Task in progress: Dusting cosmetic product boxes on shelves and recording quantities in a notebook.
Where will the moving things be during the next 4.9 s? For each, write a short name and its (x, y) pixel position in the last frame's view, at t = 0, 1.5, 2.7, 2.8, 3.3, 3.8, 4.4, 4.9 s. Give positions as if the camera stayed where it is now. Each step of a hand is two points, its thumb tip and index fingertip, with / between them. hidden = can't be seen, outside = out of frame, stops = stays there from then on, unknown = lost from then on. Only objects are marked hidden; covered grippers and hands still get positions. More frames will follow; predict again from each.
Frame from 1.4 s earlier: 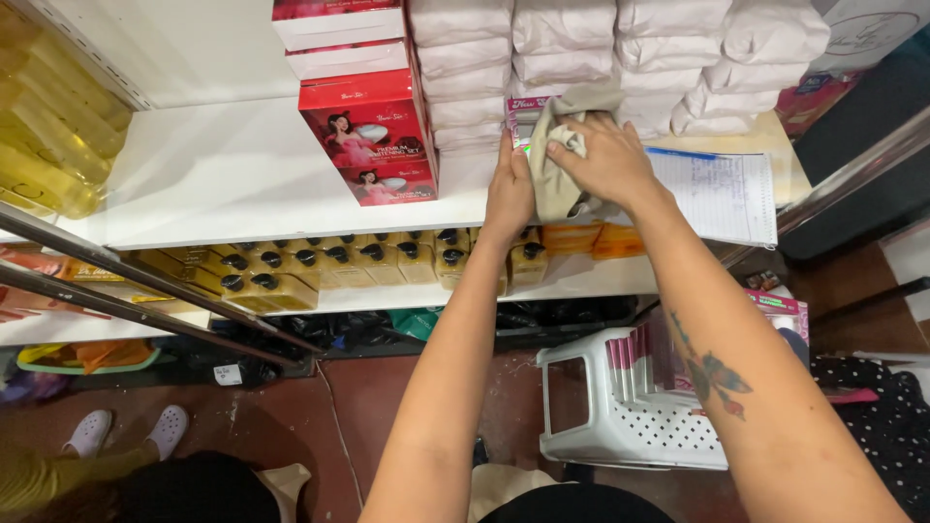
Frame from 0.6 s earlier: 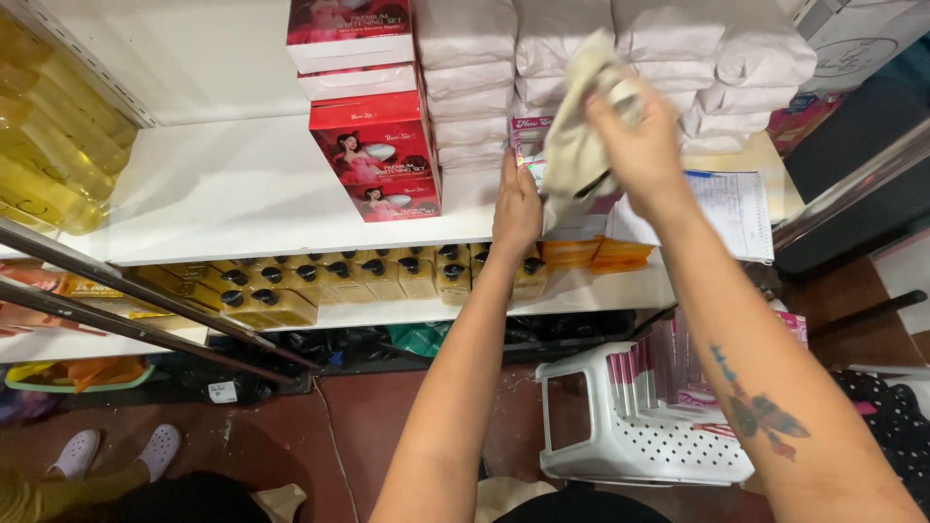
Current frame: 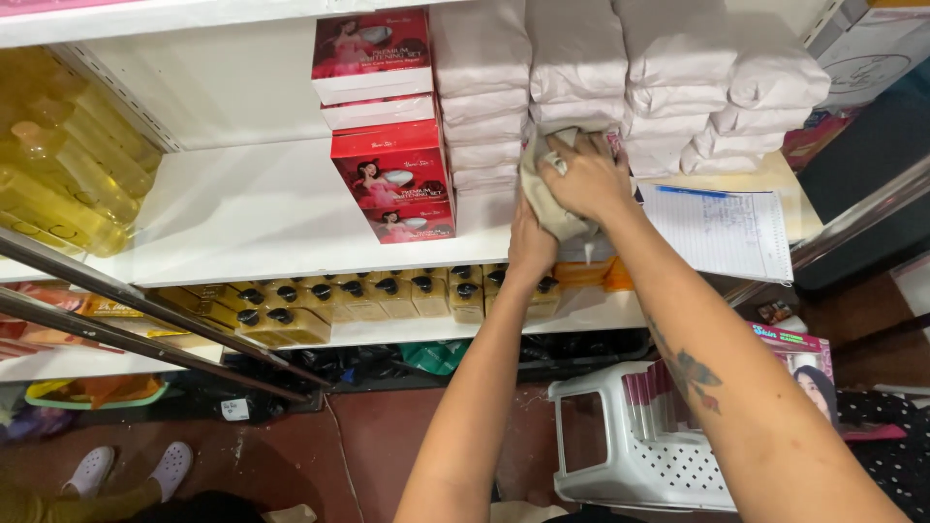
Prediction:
beige dusting cloth: (552, 182) (611, 296) (703, 386) (681, 407) (545, 355) (400, 284) (366, 318) (370, 307)
purple cosmetic box: (589, 167) (536, 255) (610, 409) (601, 400) (496, 344) (384, 315) (358, 256) (375, 240)
left hand: (557, 205)/(528, 172) (501, 245)/(516, 241) (539, 378)/(575, 373) (532, 375)/(566, 367) (445, 316)/(474, 315) (342, 299)/(365, 302) (297, 251)/(301, 256) (349, 283)/(305, 245)
right hand: (540, 163)/(549, 135) (603, 278)/(624, 241) (679, 362)/(641, 352) (670, 383)/(638, 369) (519, 367)/(538, 366) (377, 286)/(400, 262) (357, 297)/(372, 279) (365, 281)/(381, 270)

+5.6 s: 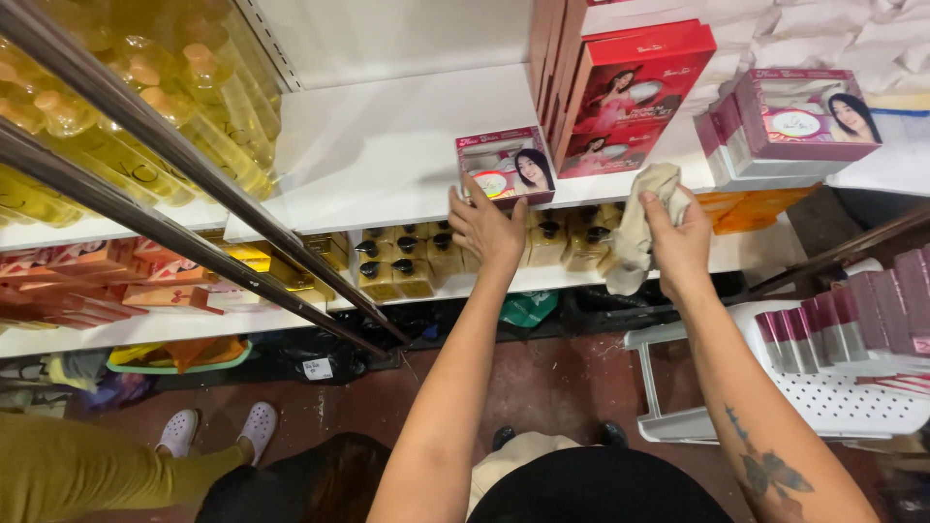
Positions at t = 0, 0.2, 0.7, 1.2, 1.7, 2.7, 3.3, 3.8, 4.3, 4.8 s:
beige dusting cloth: (642, 225) (721, 187) (872, 114) (816, 112) (799, 91) (855, 156) outside outside (826, 193) (673, 279)
purple cosmetic box: (504, 167) (505, 169) (529, 180) stops
purple cosmetic box: (814, 112) (814, 112) (814, 112) (814, 112) (814, 112) (812, 120) (863, 171) (799, 169) (753, 228) (585, 220)
left hand: (525, 205)/(462, 174) (564, 185)/(503, 152) (782, 116)/(734, 101) (756, 123)/(722, 110) (752, 126)/(727, 116) (779, 139)/(732, 121) (823, 144)/(813, 156) (760, 150)/(734, 169) (746, 197)/(737, 200) (535, 194)/(520, 196)
right hand: (645, 197)/(650, 182) (727, 166)/(736, 151) (874, 99)/(896, 79) (802, 135)/(800, 116) (775, 101)/(785, 77) (882, 122)/(882, 111) outside/(927, 112) outside/(920, 197) (818, 201)/(818, 168) (670, 244)/(648, 236)

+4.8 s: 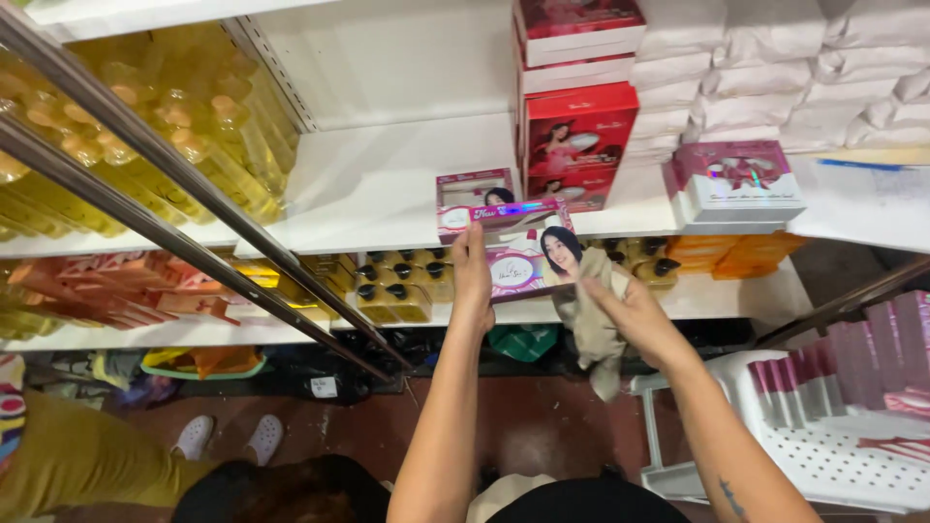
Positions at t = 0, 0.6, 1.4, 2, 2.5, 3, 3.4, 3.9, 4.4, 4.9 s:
beige dusting cloth: (596, 312) (501, 266) (506, 268) (621, 274) (882, 257) outside outside outside outside outside
purple cosmetic box: (526, 253) (472, 208) (473, 203) (494, 192) stops
left hand: (475, 227)/(473, 228) (442, 208)/(429, 196) (457, 209)/(437, 199) (532, 231)/(517, 200) (746, 227)/(723, 191) (875, 280)/(864, 242) (891, 335)/(878, 296) (908, 362)/(884, 325) outside/(918, 312) outside
right hand: (590, 279)/(579, 272) (496, 247)/(512, 227) (506, 239)/(517, 228) (624, 247)/(628, 237) (912, 219)/(903, 206) outside outside outside outside outside

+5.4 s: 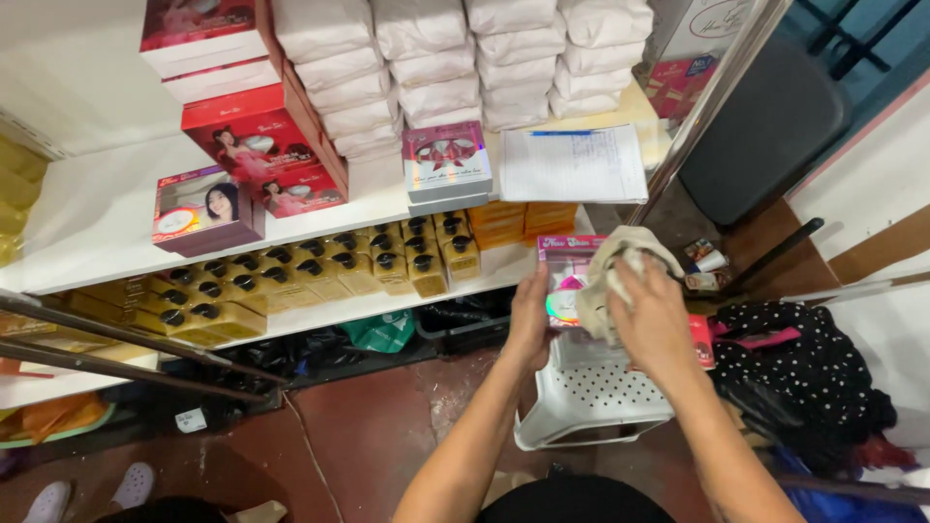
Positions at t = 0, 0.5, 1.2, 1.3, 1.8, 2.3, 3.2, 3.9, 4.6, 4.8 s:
beige dusting cloth: (618, 273) (476, 267) (497, 297) (522, 312) (484, 360) (444, 322) (361, 298) (274, 265) (268, 255) (256, 255)
purple cosmetic box: (581, 282) (488, 307) (460, 312) (453, 311) (447, 296) (430, 315) (236, 273) (230, 208) (228, 194) (219, 195)
left hand: (542, 267)/(557, 273) (448, 284)/(465, 283) (418, 295)/(439, 297) (403, 294)/(430, 295) (403, 300)/(425, 300) (402, 316)/(435, 310) (165, 267)/(206, 258) (169, 197)/(179, 195) (188, 200)/(208, 195) (180, 197)/(182, 196)
right hand: (610, 293)/(617, 260) (463, 258)/(474, 234) (496, 294)/(514, 271) (518, 272)/(527, 265) (506, 312)/(477, 300) (427, 355)/(437, 323) (350, 269)/(358, 269) (273, 237)/(286, 221) (254, 236)/(267, 226) (239, 236)/(261, 220)

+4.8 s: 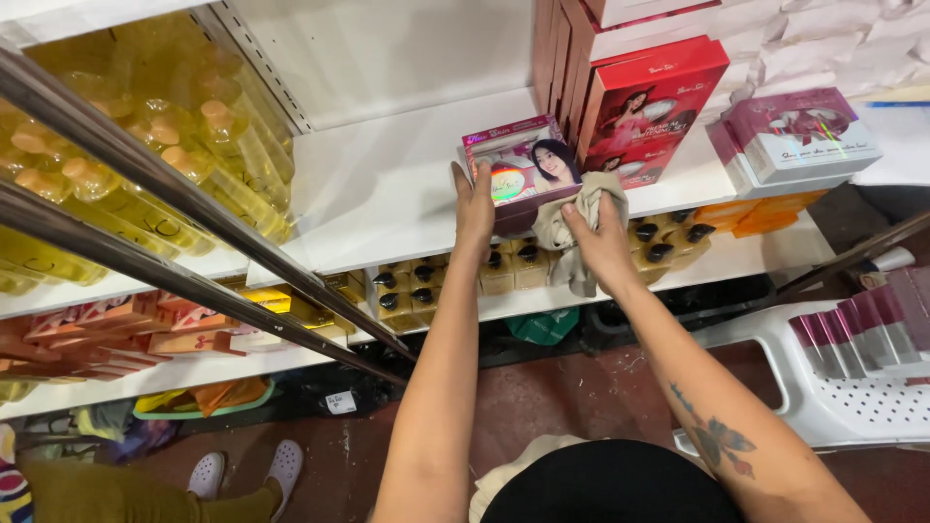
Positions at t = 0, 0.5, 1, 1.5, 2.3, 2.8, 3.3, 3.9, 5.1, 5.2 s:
beige dusting cloth: (575, 230) (584, 229) (745, 251) outside outside outside (802, 239) (792, 257) (853, 311) (849, 324)
purple cosmetic box: (520, 163) (520, 165) (551, 147) stops
purple cosmetic box: outside outside outside outside outside (890, 260) (777, 281) (734, 241) (781, 259) (773, 255)
left hand: (484, 165)/(455, 165) (484, 167)/(447, 159) (701, 239)/(670, 189) (922, 261)/(877, 215) outside/(922, 264) (845, 251)/(867, 257) (733, 239)/(759, 242) (696, 225)/(726, 231) (725, 226)/(730, 234) (720, 221)/(735, 234)
right hand: (566, 208)/(577, 191) (585, 209)/(594, 198) (751, 240)/(767, 225) outside outside (925, 296)/outside (776, 254)/(776, 231) (762, 311)/(752, 273) (875, 258)/(826, 255) (875, 268)/(823, 264)

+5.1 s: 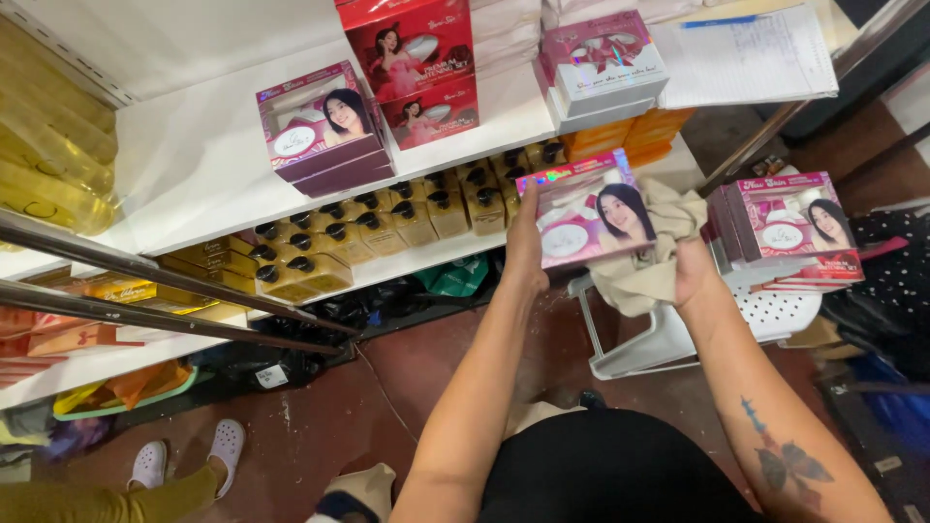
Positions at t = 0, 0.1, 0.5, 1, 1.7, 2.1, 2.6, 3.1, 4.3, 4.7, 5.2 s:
beige dusting cloth: (651, 254) (646, 267) (696, 189) (603, 198) (577, 218) (599, 208) (493, 223) (362, 137) (450, 172) (563, 187) (419, 150)
purple cosmetic box: (587, 211) (582, 207) (589, 207) (600, 218) (576, 215) (559, 227) (420, 182) (280, 109) (297, 88) (309, 97) (332, 86)
left hand: (529, 183)/(552, 188) (527, 177)/(556, 188) (522, 175)/(565, 183) (544, 196)/(575, 196) (509, 203)/(556, 202) (502, 197)/(522, 198) (364, 182)/(357, 172) (240, 114)/(235, 99) (309, 89)/(249, 64) (330, 99)/(293, 78) (280, 102)/(280, 108)
right hand: (664, 202)/(631, 201) (662, 212)/(627, 211) (707, 162)/(700, 158) (556, 229)/(570, 196) (532, 268)/(543, 245) (571, 167)/(588, 173) (474, 222)/(478, 189) (348, 154)/(358, 130) (439, 152)/(453, 149) (556, 171)/(567, 161) (399, 133)/(411, 129)

